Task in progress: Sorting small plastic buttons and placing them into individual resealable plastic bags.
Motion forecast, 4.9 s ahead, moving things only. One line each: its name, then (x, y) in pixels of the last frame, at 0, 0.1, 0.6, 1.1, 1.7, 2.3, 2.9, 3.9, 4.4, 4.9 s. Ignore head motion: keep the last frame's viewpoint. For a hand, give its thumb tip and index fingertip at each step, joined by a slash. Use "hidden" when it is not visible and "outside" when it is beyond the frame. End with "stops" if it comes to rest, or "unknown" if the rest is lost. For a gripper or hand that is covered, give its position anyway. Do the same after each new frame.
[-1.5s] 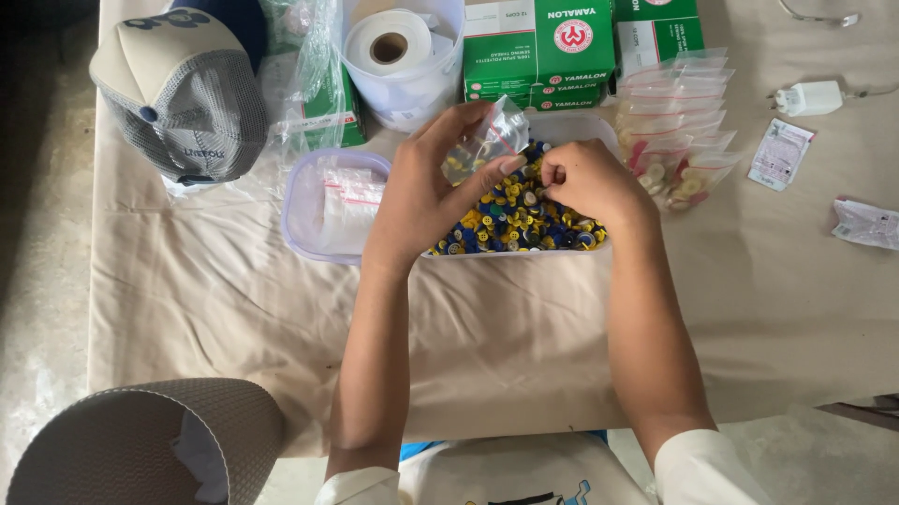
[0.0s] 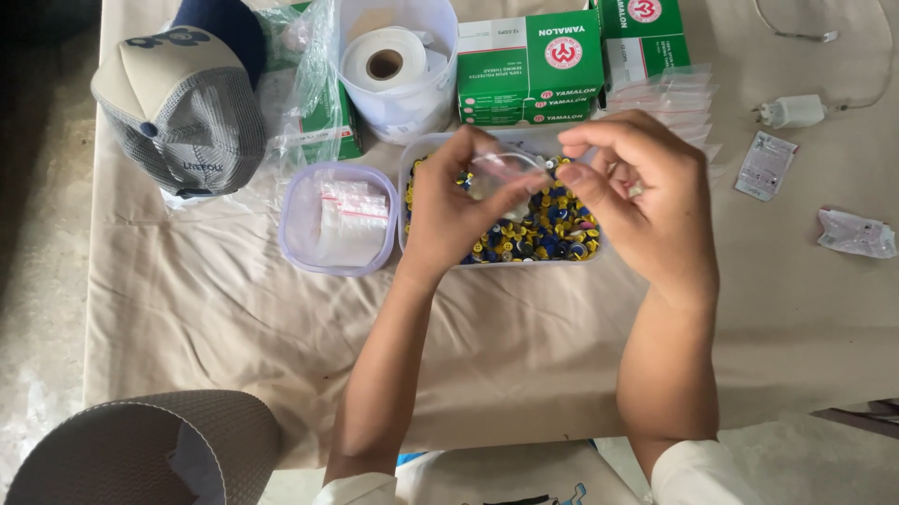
small clear zip bag with red stripe: (506, 180) (493, 174) (504, 140) (461, 112) (465, 113) (467, 123) (439, 113) stops
left hand: (544, 182)/(509, 170) (522, 163)/(478, 178) (522, 166)/(516, 155) (479, 149)/(469, 148) (489, 149)/(476, 146) (483, 155)/(471, 145) (454, 131)/(460, 94) (453, 136)/(466, 95) (453, 137)/(463, 105) (457, 140)/(464, 116)
right hand: (563, 160)/(565, 146) (530, 197)/(537, 153) (527, 184)/(523, 174) (537, 181)/(529, 176) (510, 183)/(505, 183) (554, 162)/(537, 157) (505, 197)/(482, 188) (503, 196)/(491, 190) (512, 172)/(495, 169) (532, 199)/(510, 186)

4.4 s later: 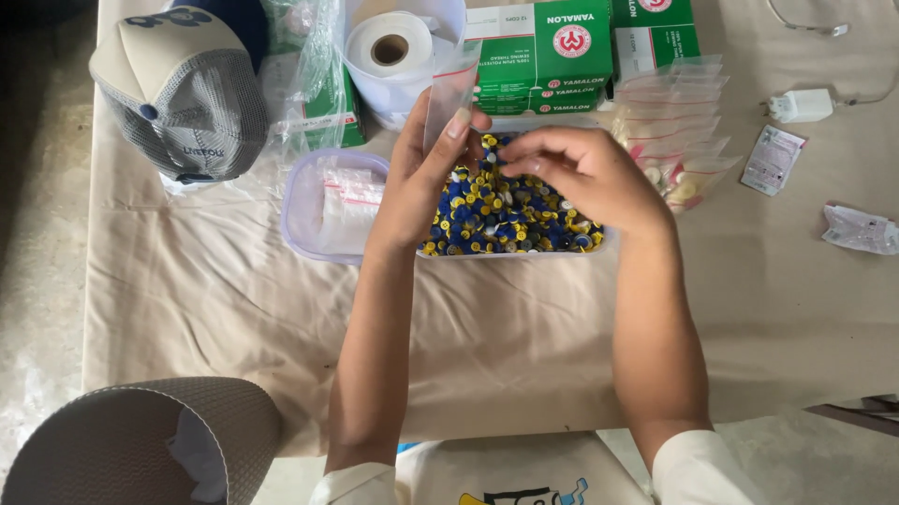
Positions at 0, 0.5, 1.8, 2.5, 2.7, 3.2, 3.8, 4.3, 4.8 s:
small clear zip bag with red stripe: (452, 95) (452, 96) (488, 136) (539, 193) (526, 181) (499, 127) (525, 97) (466, 76) (418, 101)
left hand: (463, 120)/(474, 88) (467, 123)/(475, 99) (475, 132)/(509, 123) (530, 179)/(575, 183) (507, 141)/(570, 182) (452, 127)/(526, 102) (523, 151)/(514, 151) (477, 121)/(466, 132) (461, 122)/(446, 138)
right hand: (520, 159)/(504, 156) (538, 189)/(516, 175) (606, 103)/(605, 97) (585, 125)/(593, 121) (591, 117)/(588, 108) (521, 164)/(522, 158) (537, 152)/(528, 137) (522, 196)/(543, 192) (556, 193)/(549, 195)

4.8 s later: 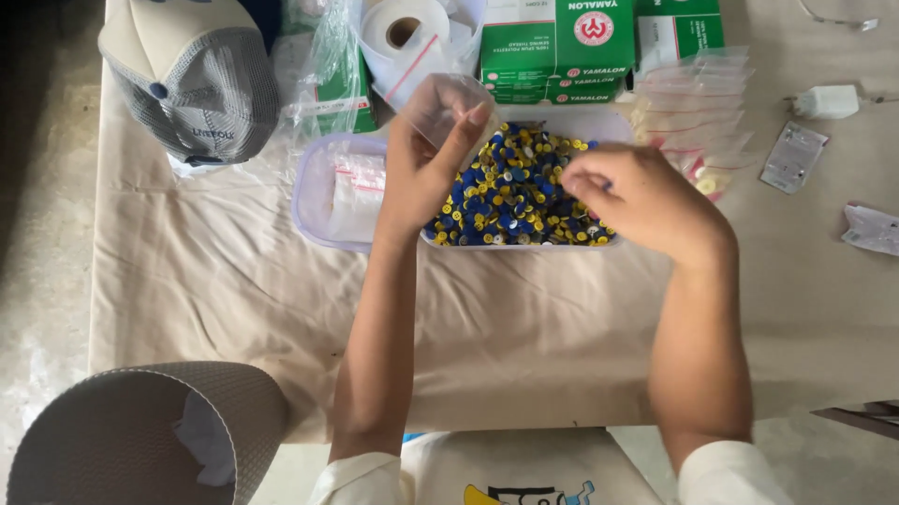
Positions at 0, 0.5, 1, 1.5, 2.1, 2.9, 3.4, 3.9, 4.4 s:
small clear zip bag with red stripe: (438, 87) (471, 104) (490, 106) (495, 109) (481, 106) (456, 96) (460, 93) (450, 88) (468, 101)
small white button: hidden hidden hidden hidden hidden hidden hidden (531, 163) (574, 135)
left hand: (481, 109)/(465, 126) (487, 121)/(484, 119) (504, 130)/(502, 123) (508, 132)/(501, 125) (498, 127)/(491, 120) (476, 111)/(474, 99) (485, 110)/(481, 108) (423, 85)/(481, 47) (445, 97)/(499, 70)
right hand: (572, 187)/(564, 188) (575, 185)/(553, 184) (564, 183)/(547, 186) (536, 178)/(547, 158) (509, 157)/(492, 141) (531, 148)/(515, 131) (527, 189)/(530, 189) (534, 165)/(524, 159) (577, 130)/(567, 120)

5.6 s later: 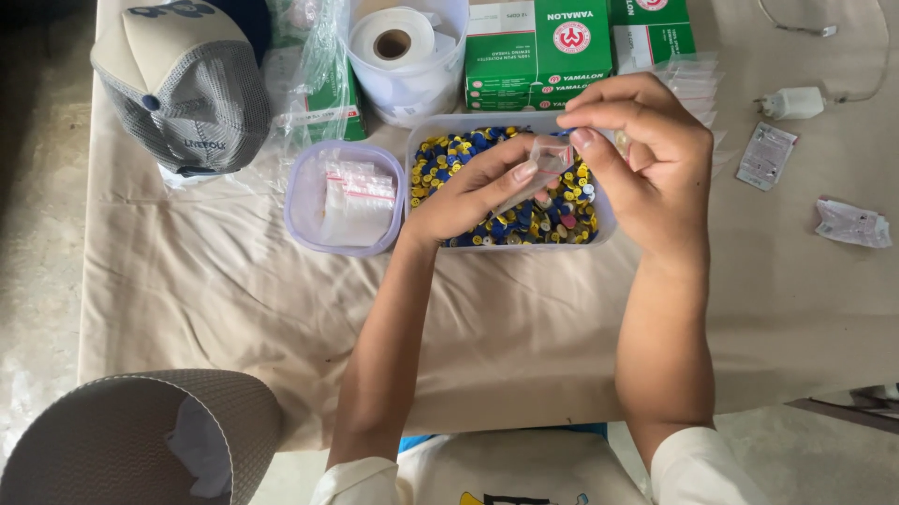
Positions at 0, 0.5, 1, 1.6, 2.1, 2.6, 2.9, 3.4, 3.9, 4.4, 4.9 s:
small clear zip bag with red stripe: (541, 168) (453, 111) (518, 89) (489, 78) (473, 73) (462, 73) (461, 72) (459, 76) (478, 94) (480, 123) (517, 142)
few cream buttons: hidden hidden hidden hidden hidden hidden (558, 154) (556, 136) (579, 99) (576, 96) (612, 95)
left hand: (532, 170)/(568, 151) (451, 99)/(489, 71) (520, 130)/(516, 139) (492, 107)/(484, 87) (475, 103)/(464, 101) (468, 100)/(457, 99) (466, 101)/(456, 100) (468, 105)/(452, 106) (457, 100)/(491, 60) (463, 106)/(498, 73) (525, 147)/(540, 113)
right hand: (580, 124)/(566, 121) (528, 173)/(521, 145) (537, 148)/(534, 149) (519, 176)/(519, 173) (554, 205)/(552, 183) (527, 173)/(517, 154) (546, 165)/(532, 145) (552, 129)/(534, 112) (595, 92)/(578, 61) (583, 102)/(577, 83) (632, 85)/(608, 77)

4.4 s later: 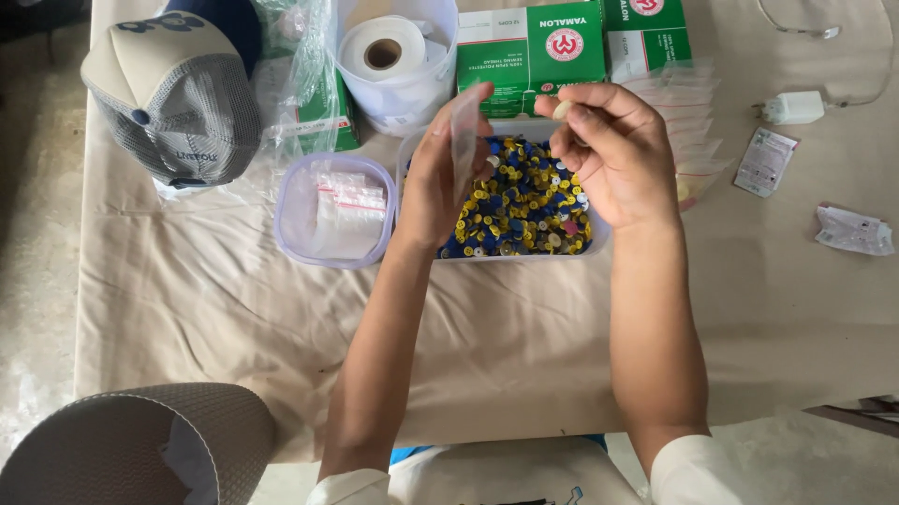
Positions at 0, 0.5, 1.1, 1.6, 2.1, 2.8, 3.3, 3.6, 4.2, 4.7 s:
small clear zip bag with red stripe: (466, 137) (503, 157) (521, 175) (532, 200) (470, 160) (519, 124) (525, 126) (516, 94) (527, 104) (527, 109)
few cream buttons: (563, 109) (595, 113) hidden hidden hidden hidden hidden hidden hidden hidden
left hand: (448, 122)/(485, 86) (510, 163)/(526, 127) (529, 192)/(545, 172) (524, 218)/(553, 210) (420, 116)/(514, 118) (490, 156)/(505, 115) (503, 150)/(496, 133) (488, 138)/(506, 138) (495, 144)/(503, 117) (498, 142)/(495, 136)
right hand: (570, 116)/(564, 96) (616, 103)/(591, 94) (583, 168)/(528, 149) (539, 169)/(502, 151) (560, 128)/(554, 111) (522, 165)/(524, 142) (526, 154)/(524, 147) (522, 156)/(527, 167) (520, 158)/(524, 152) (519, 164)/(518, 139)

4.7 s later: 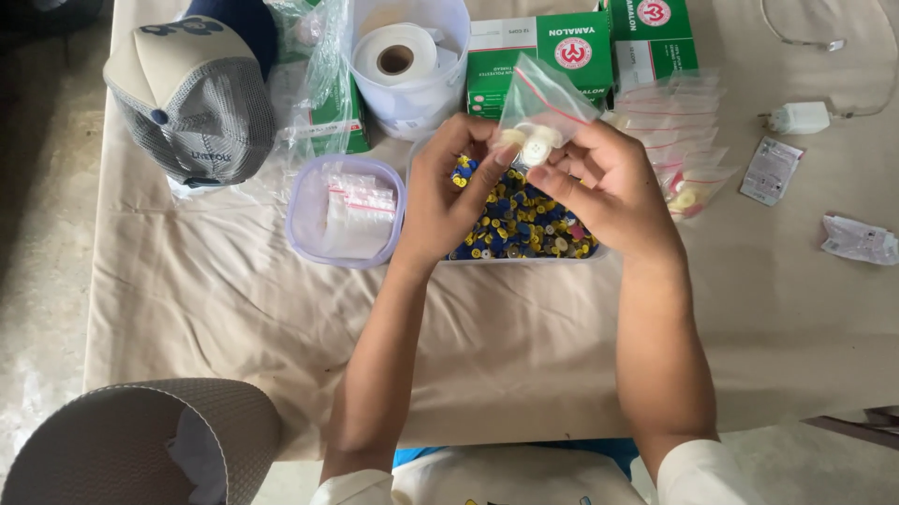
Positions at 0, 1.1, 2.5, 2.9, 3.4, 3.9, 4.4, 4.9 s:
small clear zip bag with red stripe: (538, 115) (542, 121) (451, 106) (453, 105) (470, 119) (511, 157) (525, 166) (530, 159)
left hand: (509, 147)/(506, 141) (528, 159)/(516, 154) (473, 136)/(458, 136) (479, 139)/(469, 136) (487, 140)/(481, 139) (510, 172)/(504, 164) (529, 185)/(529, 172) (538, 186)/(537, 163)
right hand: (529, 168)/(529, 144) (535, 169)/(529, 134) (445, 203)/(446, 198) (526, 157)/(522, 153) (515, 172)/(508, 174) (586, 118)/(585, 117) (567, 126)/(560, 127) (551, 139)/(577, 88)

